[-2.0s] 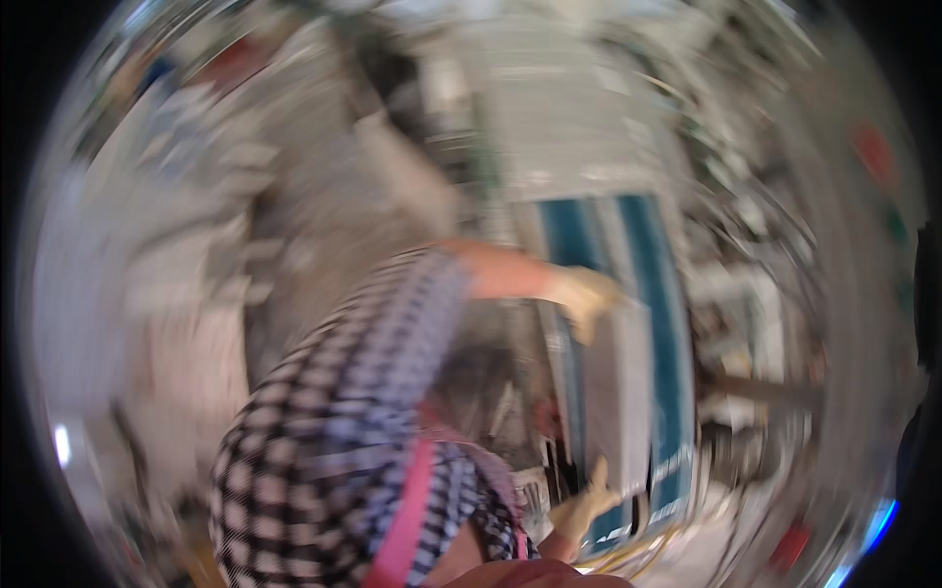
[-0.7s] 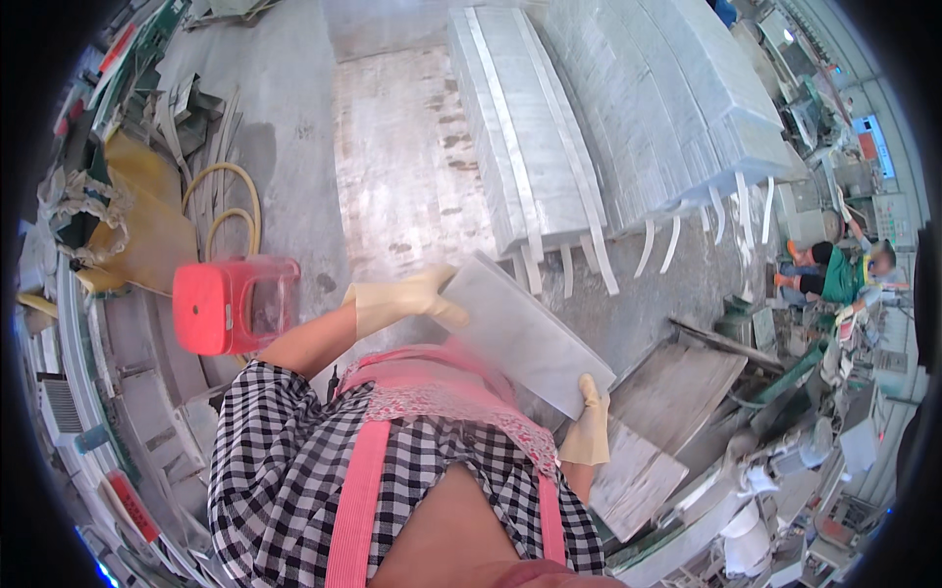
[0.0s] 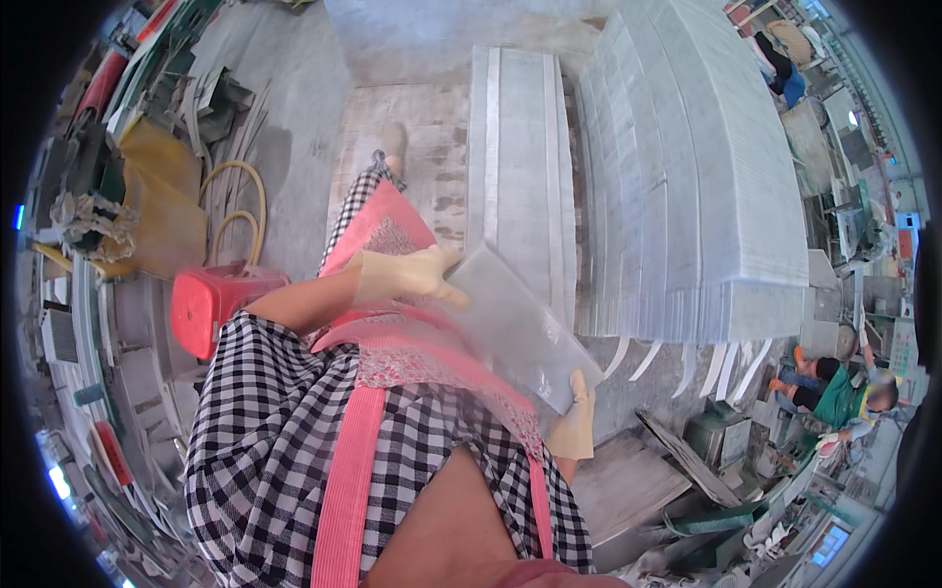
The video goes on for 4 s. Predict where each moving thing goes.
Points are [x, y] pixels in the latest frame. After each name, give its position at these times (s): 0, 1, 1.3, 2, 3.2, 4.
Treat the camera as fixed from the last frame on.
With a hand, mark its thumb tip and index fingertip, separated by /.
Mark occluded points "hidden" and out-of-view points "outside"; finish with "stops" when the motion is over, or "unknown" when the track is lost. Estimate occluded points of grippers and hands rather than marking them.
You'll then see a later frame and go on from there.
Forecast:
stack of grey stone tiles: [517, 326] [539, 88] [541, 83] [523, 72] [484, 59] [538, 40]
left hand: [460, 307]/[462, 275] [484, 76]/[478, 64] [483, 67]/[474, 54] [475, 44]/[464, 49] [440, 22]/[431, 38] [320, 283]/[311, 291]
right hand: [579, 373]/[571, 359] [573, 83]/[587, 74] [576, 77]/[587, 75] [577, 59]/[575, 48] [486, 159]/[495, 137] [541, 163]/[541, 164]

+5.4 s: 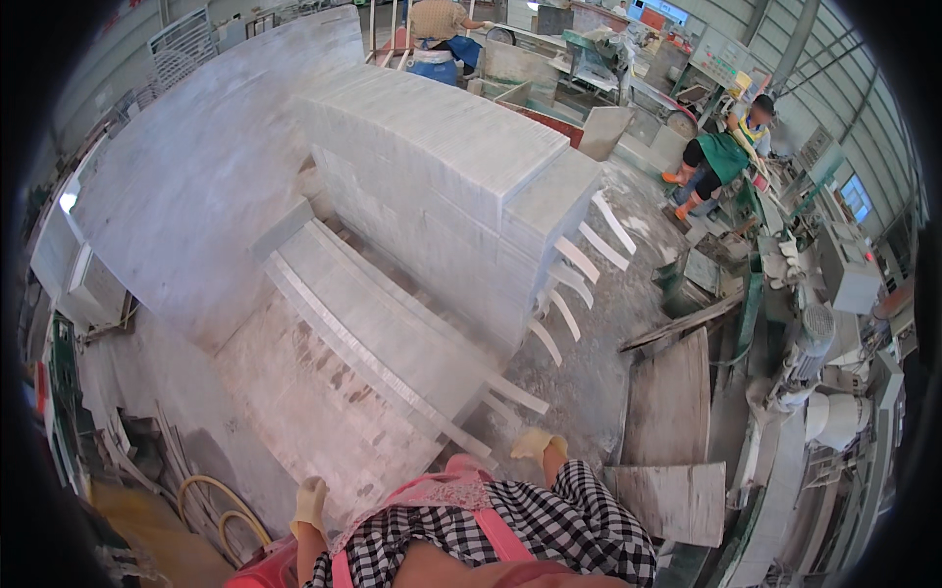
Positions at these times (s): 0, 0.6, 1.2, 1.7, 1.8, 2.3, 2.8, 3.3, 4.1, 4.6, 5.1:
left hand: [322, 481]/[321, 479] [337, 539]/[340, 543] [408, 502]/[404, 500] [518, 505]/[511, 500] [525, 504]/[517, 497] [559, 470]/[550, 465] [576, 455]/[566, 448] [617, 474]/[609, 472] [716, 499]/[712, 499] [756, 548]/[759, 544] [755, 557]/[766, 547]
right hand: [512, 448]/[513, 449] [539, 576]/[532, 568] outside outside outside outside outside outside outside outside outside

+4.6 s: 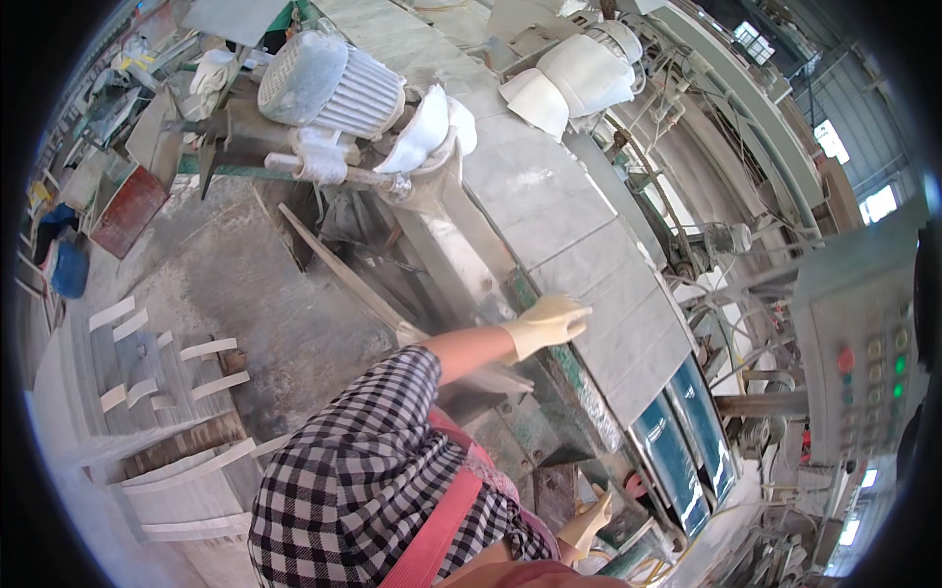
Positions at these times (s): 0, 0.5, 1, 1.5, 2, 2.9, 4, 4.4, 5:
stack of grey stone tiles: [646, 376] [644, 362] [644, 367] [646, 370] [646, 361] [670, 345] [650, 317] [657, 321] [659, 323]
left hand: [582, 327]/[586, 313] [600, 331]/[605, 303] [600, 331]/[606, 307] [600, 334]/[608, 309] [599, 335]/[603, 320] [618, 340]/[629, 301] [628, 281]/[622, 288] [603, 302]/[617, 267] [611, 264]/[608, 258]
right hand: [611, 491]/[594, 490] [656, 389]/[668, 390] [663, 385]/[674, 389] [674, 380]/[660, 388] [644, 376]/[664, 364] [629, 373]/[632, 367] [620, 336]/[616, 339] [634, 338]/[618, 334] [613, 358]/[618, 348]

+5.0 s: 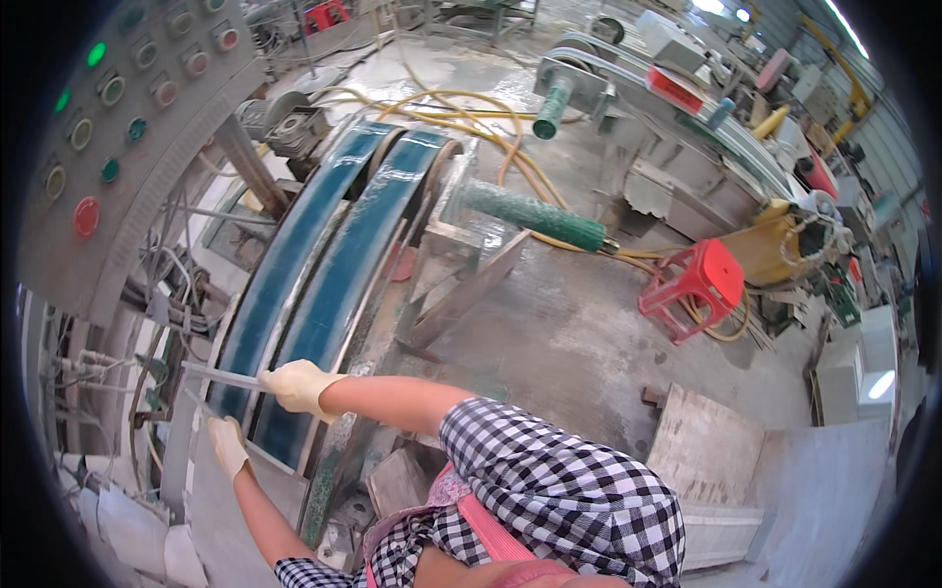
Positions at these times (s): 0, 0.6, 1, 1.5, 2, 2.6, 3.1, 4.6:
stack of grey stone tiles: [230, 378] [231, 401] [230, 397] [226, 394] [229, 391] [230, 387] [233, 382] [226, 372]
left hand: [224, 420]/[222, 420] [221, 417]/[220, 408] [254, 438]/[227, 447] [221, 454]/[220, 450] [242, 465]/[218, 474] [224, 475]/[221, 475] [223, 408]/[227, 397] [229, 421]/[226, 413]
right hand: [290, 397]/[279, 393] [270, 418]/[267, 394] [278, 405]/[271, 389] [263, 409]/[268, 386] [261, 395]/[266, 384] [264, 393]/[269, 379] [265, 402]/[268, 371] [261, 388]/[265, 351]

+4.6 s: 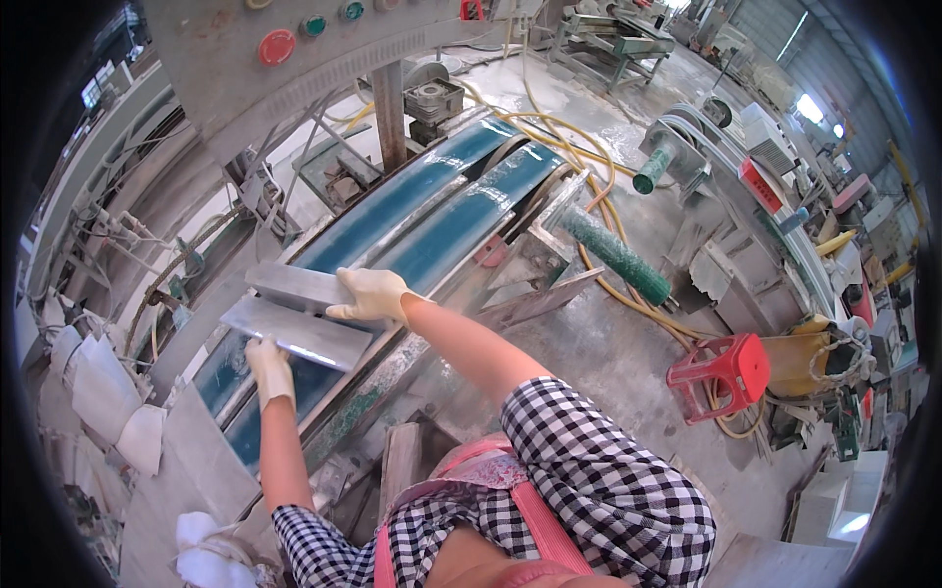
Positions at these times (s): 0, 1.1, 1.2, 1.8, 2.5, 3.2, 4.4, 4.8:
stack of grey stone tiles: [300, 288] [327, 333] [327, 335] [337, 330] [328, 335] [328, 325] [625, 557] [642, 543]
left hand: [269, 337]/[269, 329] [313, 375]/[282, 349] [313, 372]/[284, 345] [290, 381]/[267, 360] [299, 401]/[275, 386] [296, 383]/[285, 362] [666, 524]/[661, 524] [692, 523]/[679, 521]
right hand: [332, 317]/[348, 285] [379, 317]/[350, 296] [380, 316]/[350, 294] [393, 308]/[379, 264] [390, 316]/[370, 254] [391, 332]/[380, 295] outside [594, 547]/[585, 544]

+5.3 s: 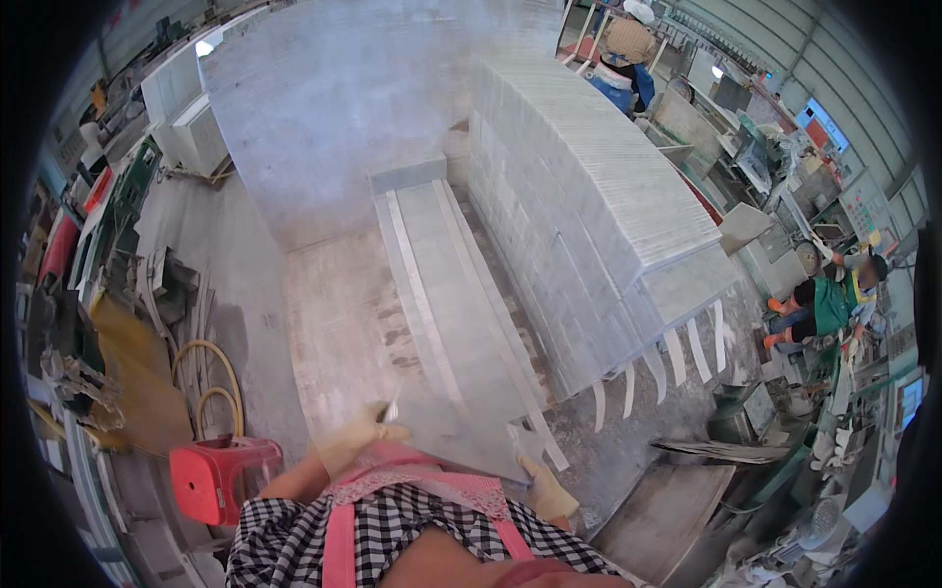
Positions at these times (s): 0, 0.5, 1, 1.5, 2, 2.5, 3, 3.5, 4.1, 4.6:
stack of grey stone tiles: [459, 431] [490, 404] [457, 321] [422, 192] [412, 180] [410, 187] stops
left hand: [409, 434]/[404, 415] [431, 397]/[428, 383] [404, 306]/[411, 304] [389, 212]/[372, 202] [368, 186]/[372, 190] [367, 171]/[366, 186] [374, 183]/[369, 189] [376, 195]/[371, 196] [373, 179]/[370, 190] [364, 179]/[363, 187]
right hand: [520, 456]/[512, 448] [538, 441]/[532, 431] [504, 349]/[516, 345] [452, 189]/[459, 181] [450, 165]/[452, 148] [439, 176]/[446, 159] [440, 164]/[449, 156] [465, 163]/[462, 176] [452, 164]/[457, 169] [451, 165]/[457, 170]

